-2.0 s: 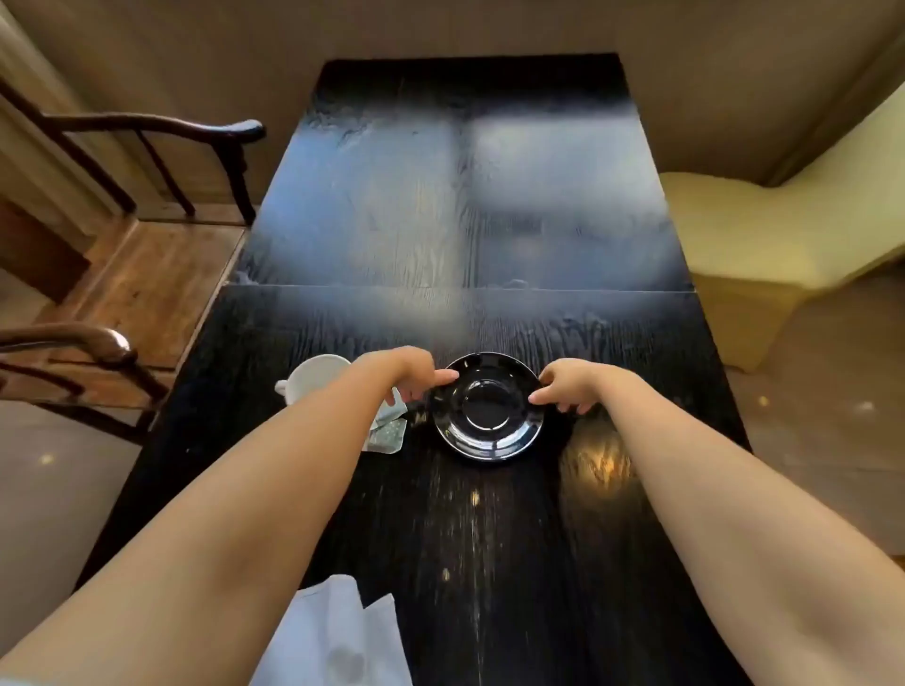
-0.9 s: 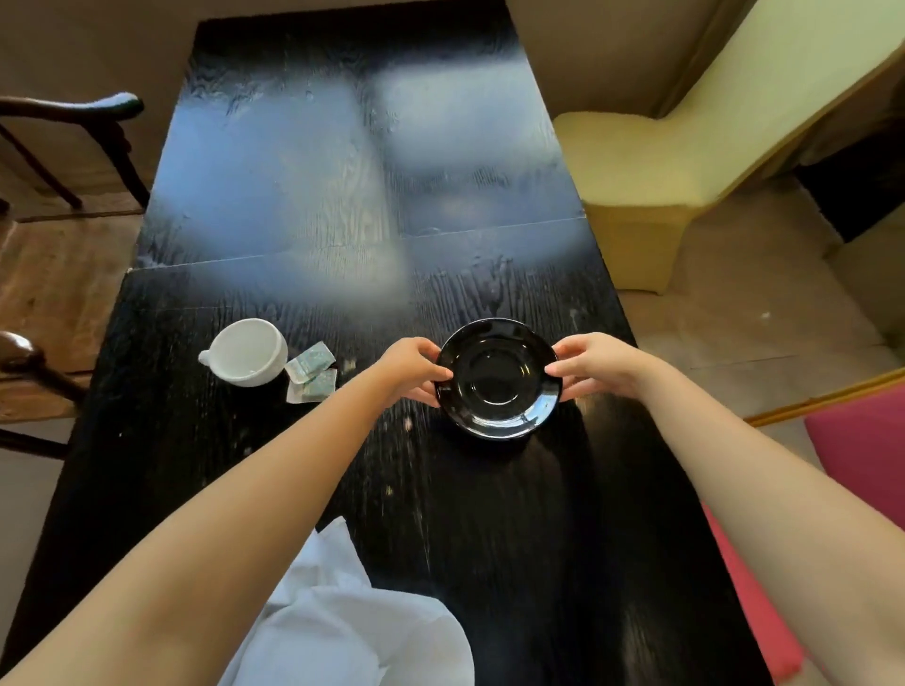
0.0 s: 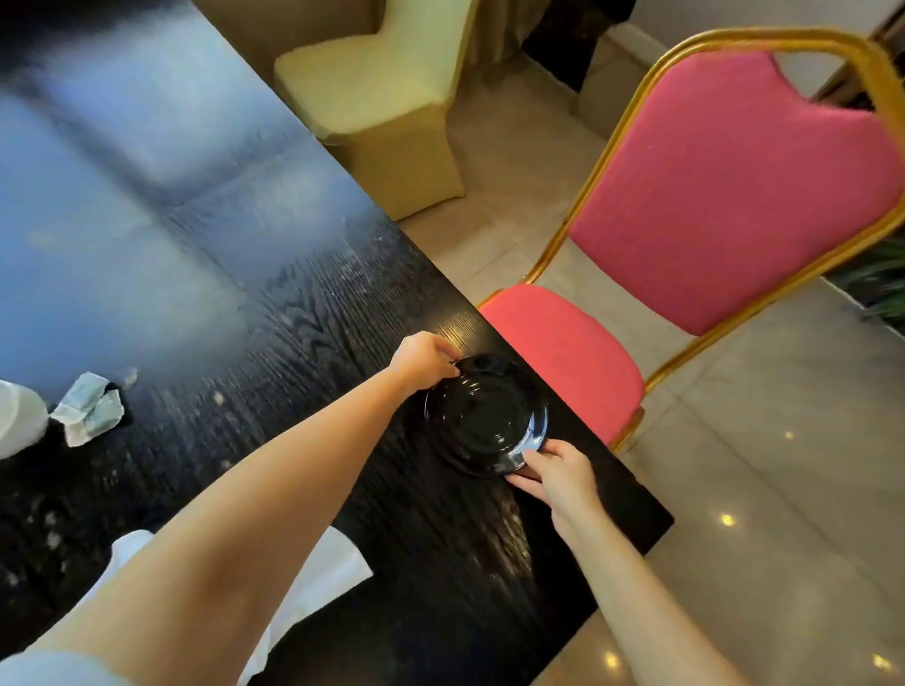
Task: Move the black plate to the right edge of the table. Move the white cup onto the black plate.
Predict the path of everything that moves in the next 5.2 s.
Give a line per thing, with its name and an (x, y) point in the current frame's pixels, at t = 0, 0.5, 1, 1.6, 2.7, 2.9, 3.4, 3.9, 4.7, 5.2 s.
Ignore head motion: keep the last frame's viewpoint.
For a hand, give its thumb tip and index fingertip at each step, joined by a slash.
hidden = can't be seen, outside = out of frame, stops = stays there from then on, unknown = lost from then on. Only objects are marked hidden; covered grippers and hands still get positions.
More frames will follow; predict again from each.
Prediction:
black plate: (485, 413) (492, 419) (477, 441) stops
white cup: (17, 417) (17, 417) (17, 417) (17, 417) (9, 419) (3, 417) outside (182, 270) (505, 399) (500, 408)
left hand: (457, 370)/(458, 356) (462, 367)/(466, 359) (369, 357)/(357, 367) outside outside outside outside (142, 291)/(123, 276) (459, 384)/(463, 373) (458, 384)/(465, 376)
right hand: (522, 453)/(523, 444) (533, 454)/(527, 453) (485, 439)/(481, 426) (139, 414)/(176, 389) (38, 435)/(3, 396) (31, 433)/outside outside (191, 329)/(174, 236) (511, 449)/(525, 384) (498, 455)/(524, 392)

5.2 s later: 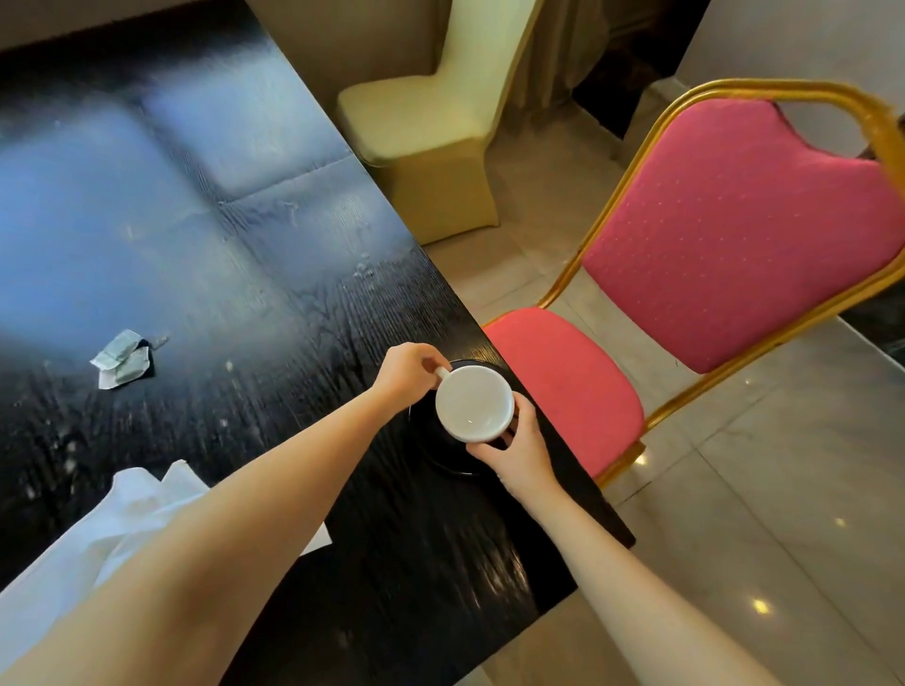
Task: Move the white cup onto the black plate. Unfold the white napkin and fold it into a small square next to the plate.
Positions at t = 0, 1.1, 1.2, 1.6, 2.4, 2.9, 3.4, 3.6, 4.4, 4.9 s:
white cloth napkin: (113, 540) (113, 540) (113, 540) (113, 540) (145, 573) (35, 514) outside outside outside outside
left hand: (438, 377)/(446, 371) (344, 336)/(349, 331) (300, 346)/(308, 340) (4, 514)/(29, 494) (153, 642)/(103, 570) outside unknown
right hand: (463, 446)/(498, 392) (519, 421)/(527, 360) (488, 405)/(485, 343) (216, 460)/(219, 406) (165, 558)/(181, 557) outside unknown

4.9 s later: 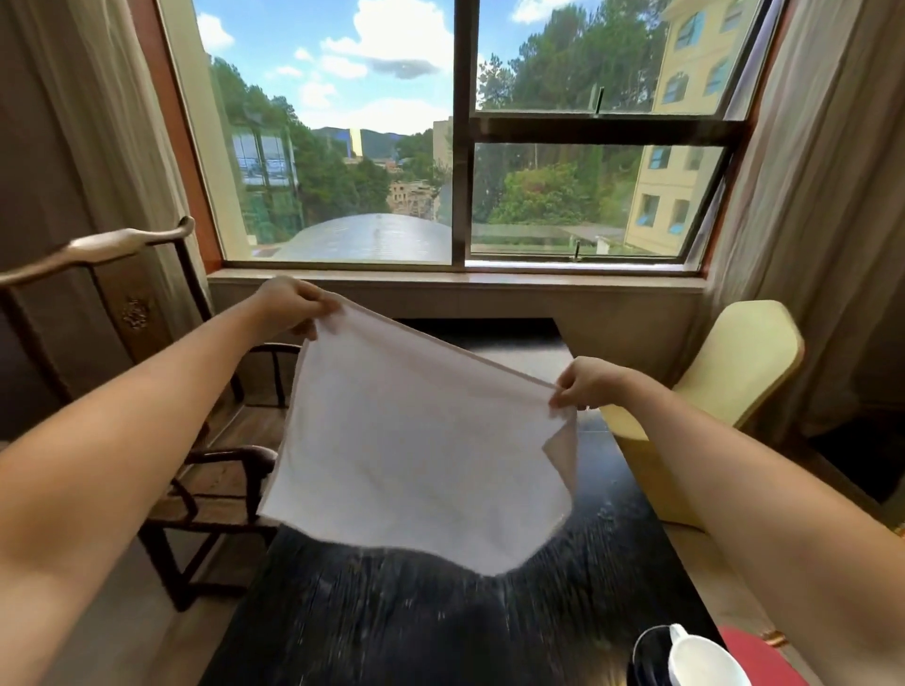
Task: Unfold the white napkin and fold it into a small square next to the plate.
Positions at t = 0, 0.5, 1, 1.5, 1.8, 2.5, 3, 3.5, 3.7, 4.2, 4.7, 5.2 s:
white cloth napkin: (424, 438) (435, 399) (420, 530) outside outside (427, 670) (428, 641) stops
left hand: (343, 304)/(343, 302) (319, 316)/(316, 320) (277, 553)/(286, 543) outside outside (291, 622)/(288, 619) (316, 580)/(316, 584) (314, 581)/(314, 588) (313, 580)/(313, 588) (315, 580)/(300, 571) (379, 600)/(368, 573) (360, 604)/(348, 576)
right hand: (549, 403)/(555, 408) (569, 329)/(561, 332) (574, 562)/(565, 553) outside outside (559, 609)/(561, 617) (538, 563)/(538, 572) (538, 566)/(544, 576) (537, 564)/(543, 573) (530, 558)/(549, 558) (412, 601)/(416, 571) (458, 586)/(470, 558)

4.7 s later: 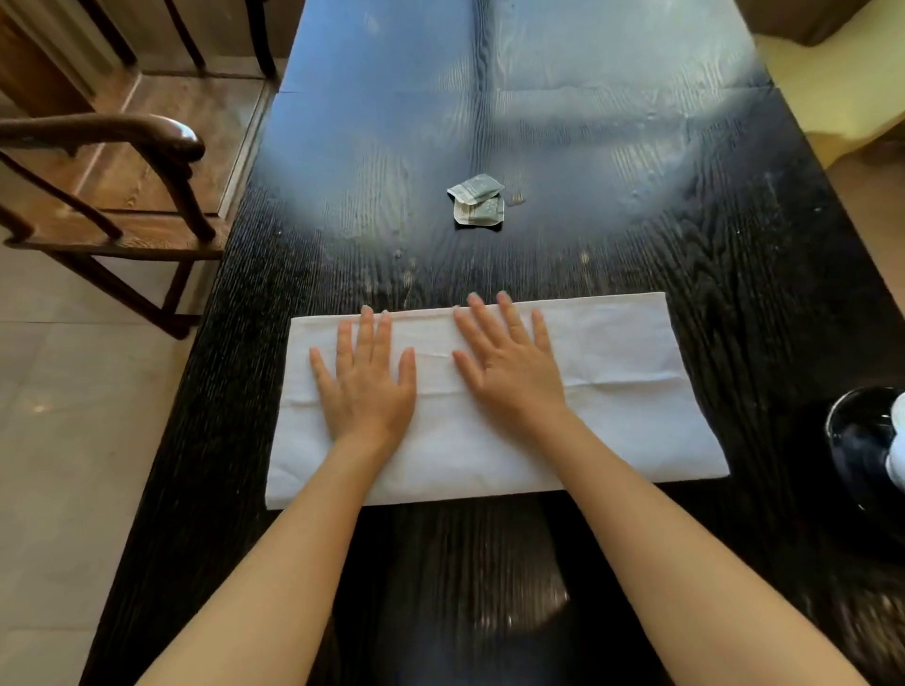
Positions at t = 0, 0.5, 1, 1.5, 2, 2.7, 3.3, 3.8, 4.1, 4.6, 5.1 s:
white cloth napkin: (488, 400) (488, 400) (488, 400) (488, 400) (488, 400) (486, 367) (480, 346) stops
left hand: (407, 351)/(382, 312) (378, 359)/(351, 319) (360, 422)/(329, 376) (317, 422)/(285, 374) (287, 506)/(320, 466) (283, 369)/(291, 369) (314, 306)/(298, 316) (418, 335)/(420, 308) (421, 355)/(402, 302) (399, 364)/(369, 307) (338, 390)/(336, 333)
right hand: (460, 352)/(459, 309) (538, 332)/(550, 290) (507, 442)/(499, 377) (615, 437)/(622, 372) (704, 480)/(669, 422) (708, 350)/(696, 367) (664, 292)/(673, 306) (486, 315)/(480, 285) (459, 353)/(455, 307) (583, 338)/(584, 292) (606, 386)/(611, 318)

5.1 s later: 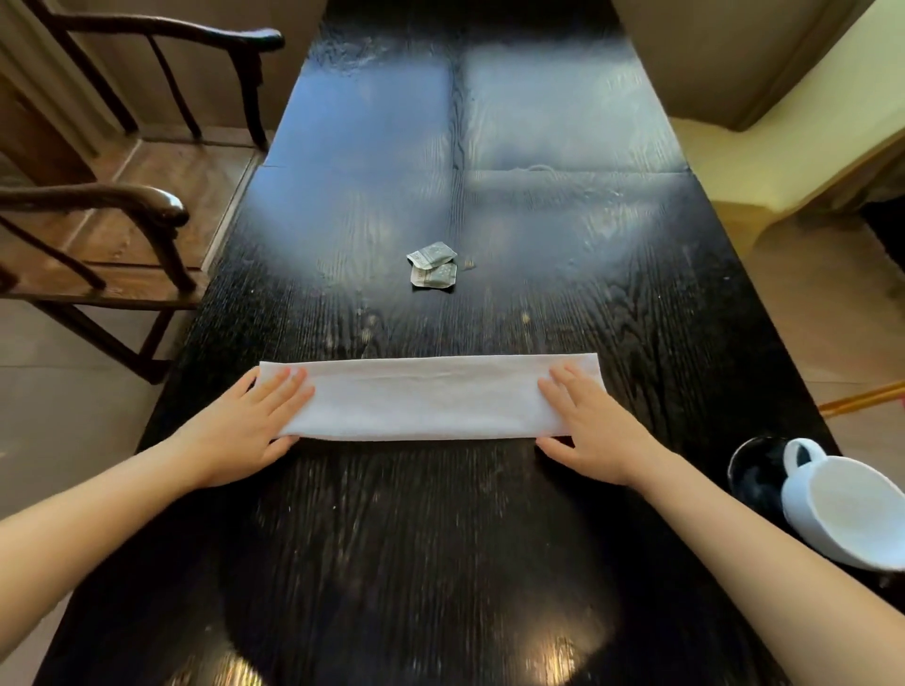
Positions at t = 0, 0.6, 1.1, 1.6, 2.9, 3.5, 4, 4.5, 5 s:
white cloth napkin: (431, 397) (420, 354) (434, 411) (439, 445) (381, 451) stops
left hand: (295, 438)/(297, 384) (223, 321)/(238, 336) (240, 391)/(248, 414) (267, 434)/(235, 407) (417, 441)/(407, 394) (438, 441)/(430, 407) (448, 452)/(437, 404) (445, 454)/(434, 403) (287, 471)/(228, 435)
right hand: (539, 435)/(546, 373) (603, 325)/(599, 339) (611, 356)/(609, 370) (603, 393)/(596, 411) (451, 431)/(443, 412) (444, 452)/(448, 391) (459, 469)/(478, 386) (482, 456)/(486, 382) (442, 471)/(443, 401)

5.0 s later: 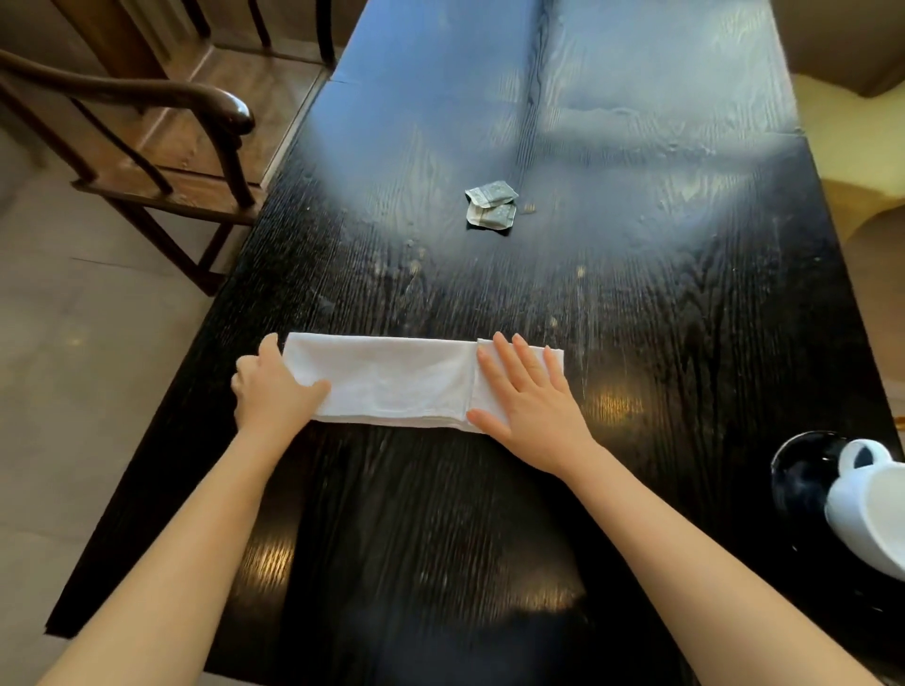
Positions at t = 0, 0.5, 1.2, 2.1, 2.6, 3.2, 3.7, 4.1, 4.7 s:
white cloth napkin: (417, 380) (429, 397) (459, 438) (443, 457) (451, 449) (466, 463) (476, 456) (477, 462) (483, 476)
left hand: (325, 384)/(275, 342) (347, 331)/(344, 321) (441, 449)/(435, 412) (421, 437)/(380, 385) (410, 409)/(388, 366) (429, 387)/(432, 373) (486, 522)/(503, 469) (510, 541)/(501, 491) (472, 474)/(470, 419)
right hand: (472, 408)/(483, 343) (457, 451)/(497, 396) (473, 487)/(512, 422) (446, 419)/(454, 382) (447, 493)/(501, 431) (525, 426)/(501, 429) (514, 395)/(482, 421) (528, 448)/(508, 429) (500, 481)/(523, 430)

